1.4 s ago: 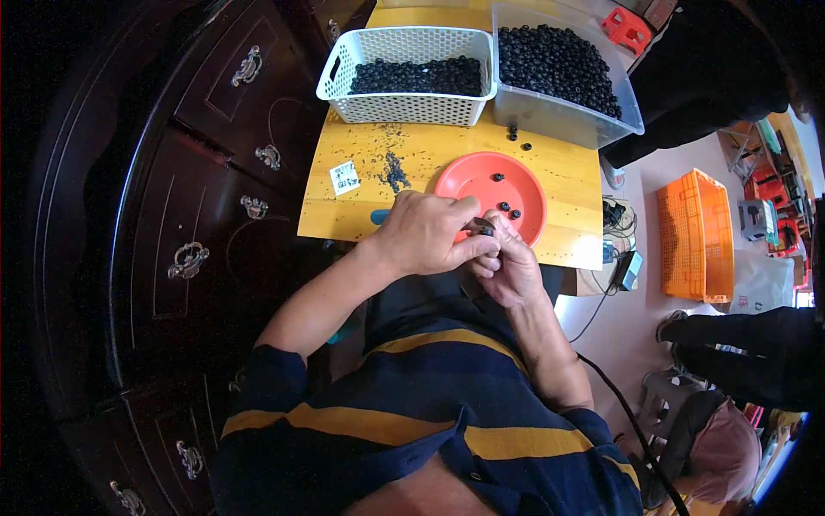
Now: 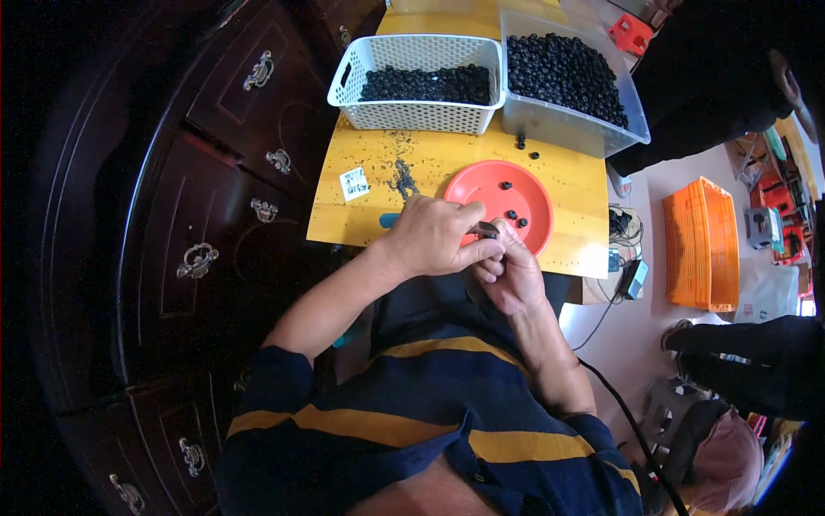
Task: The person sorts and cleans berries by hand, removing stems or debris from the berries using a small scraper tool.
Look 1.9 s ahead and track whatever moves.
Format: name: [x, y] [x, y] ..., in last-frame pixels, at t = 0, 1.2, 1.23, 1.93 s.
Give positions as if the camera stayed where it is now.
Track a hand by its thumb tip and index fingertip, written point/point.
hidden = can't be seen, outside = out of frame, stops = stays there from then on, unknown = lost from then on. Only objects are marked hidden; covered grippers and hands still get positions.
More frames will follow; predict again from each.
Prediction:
small metal scraper tool: [482, 228] [511, 241] [511, 240] hidden
dark berry: [491, 235] hidden hidden [533, 204]
left hand: [499, 250]/[469, 227] [511, 250]/[525, 195] [512, 250]/[526, 195] [516, 260]/[530, 200]
right hand: [505, 220]/[500, 236] [528, 196]/[517, 204] [529, 196]/[518, 204] [544, 200]/[534, 214]

